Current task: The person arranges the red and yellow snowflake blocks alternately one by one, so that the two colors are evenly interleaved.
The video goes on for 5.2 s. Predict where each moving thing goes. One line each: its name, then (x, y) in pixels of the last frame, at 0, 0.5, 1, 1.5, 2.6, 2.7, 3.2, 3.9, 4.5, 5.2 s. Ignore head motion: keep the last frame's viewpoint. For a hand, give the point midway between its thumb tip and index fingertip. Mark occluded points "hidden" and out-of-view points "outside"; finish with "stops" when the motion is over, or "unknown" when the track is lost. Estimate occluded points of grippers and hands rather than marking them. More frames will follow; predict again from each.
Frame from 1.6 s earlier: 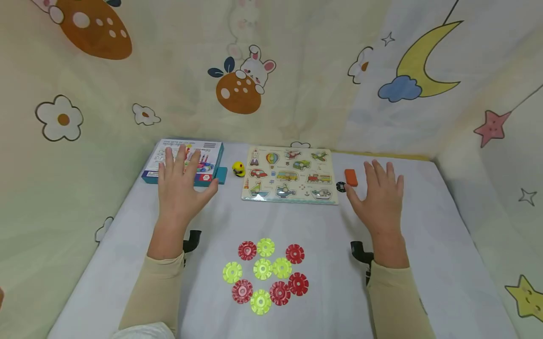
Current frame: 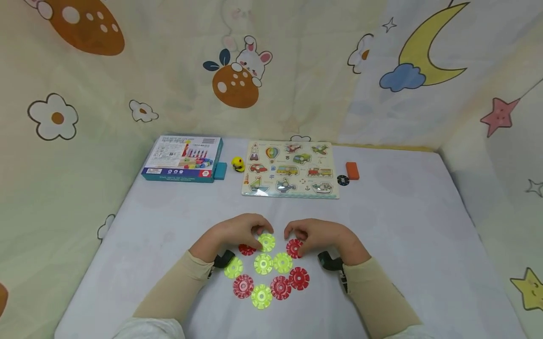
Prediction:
yellow snowflake block: (266, 242) (265, 245) (264, 246) (264, 246) (220, 207) (210, 201) (200, 203) stops
red snowflake block: (294, 249) (290, 249) (291, 251) (292, 251) (294, 249) (294, 250) (295, 247) (273, 219) (228, 201) (216, 203)
left hand: (269, 242) (268, 246) (270, 248) (271, 250) (225, 208) (216, 203) (204, 204) stops
right hand: (293, 248) (294, 249) (294, 249) (295, 247) (292, 246) (291, 246) (293, 244) (275, 220) (230, 200) (218, 202)

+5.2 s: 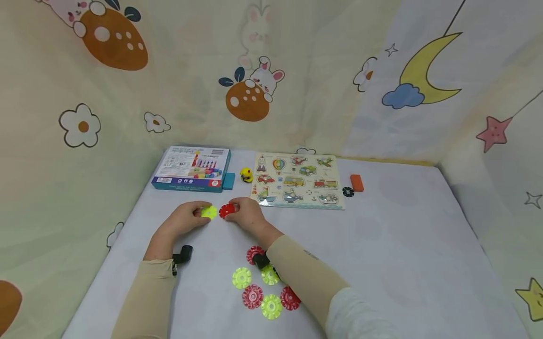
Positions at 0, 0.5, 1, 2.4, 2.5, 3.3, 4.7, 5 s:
yellow snowflake block: (270, 276) (270, 276) (270, 276) (271, 273) (271, 273) (269, 234) (241, 215) (240, 215)
left hand: (212, 213) (212, 213) (225, 213) (226, 215) (226, 215) (226, 217) (230, 216) (240, 216)
right hand: (228, 210) (229, 213) (230, 214) (274, 277) (275, 278) (267, 233) (246, 216) (246, 217)

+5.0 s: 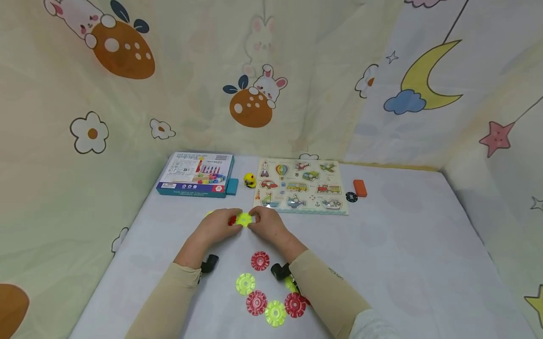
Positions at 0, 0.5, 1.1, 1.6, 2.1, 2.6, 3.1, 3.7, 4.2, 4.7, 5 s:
red snowflake block: (260, 261) (260, 261) (259, 260) (262, 262) (274, 239) (261, 224) stops
left hand: (243, 221) (245, 221) (245, 221) (245, 222) (245, 222) (245, 223) (245, 222) (248, 222) (262, 223) stops
right hand: (250, 221) (251, 231) (260, 263) (260, 265) (272, 237) (261, 226) (264, 225) (265, 224) (266, 224) (260, 244) (247, 279)

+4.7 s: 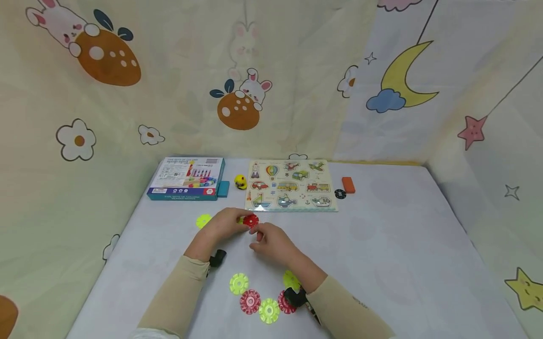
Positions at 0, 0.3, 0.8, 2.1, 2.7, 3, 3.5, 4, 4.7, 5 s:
yellow snowflake block: (239, 283) (239, 283) (238, 282) (270, 221) (266, 220) stops
left hand: (253, 222) (253, 223) (253, 223) (253, 223) (253, 222) (257, 223) (267, 223) stops
right hand: (251, 243) (239, 278) (237, 287) (269, 220) (272, 222) (273, 222) (274, 222) (267, 247) (245, 307) (249, 306)

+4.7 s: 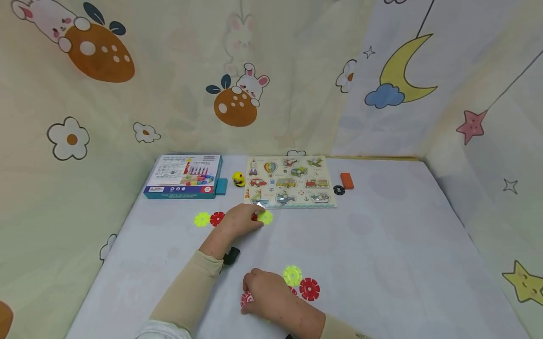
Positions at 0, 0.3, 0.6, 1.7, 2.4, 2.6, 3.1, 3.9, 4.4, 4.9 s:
red snowflake block: (248, 299) (250, 303) (248, 304) (265, 248) (283, 218) stops
left hand: (265, 220) (265, 220) (266, 221) (266, 221) (266, 221) (266, 221) (274, 220) (282, 219) stops
right hand: (245, 306) (249, 305) (248, 305) (264, 250) (288, 218) (289, 219) (289, 219) (293, 234) (295, 277) (293, 280)

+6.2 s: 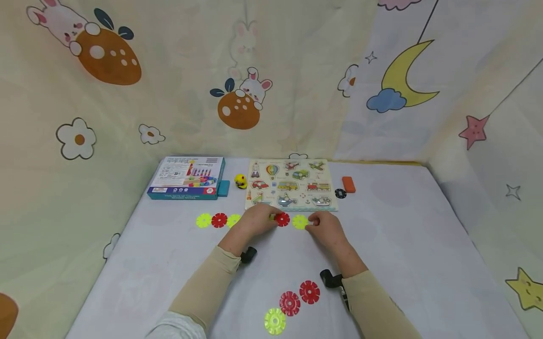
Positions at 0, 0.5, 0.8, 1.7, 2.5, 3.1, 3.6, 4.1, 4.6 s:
red snowflake block: (289, 303) (289, 303) (289, 303) (289, 303) (297, 273) (317, 220) (314, 219) stops
left hand: (282, 220) (287, 219) (295, 219) (298, 220) (298, 220) (298, 221) (298, 221) (312, 219) (313, 220)
right hand: (309, 226) (308, 224) (308, 223) (288, 299) (295, 275) (320, 219) (323, 222) (323, 222) (312, 240)

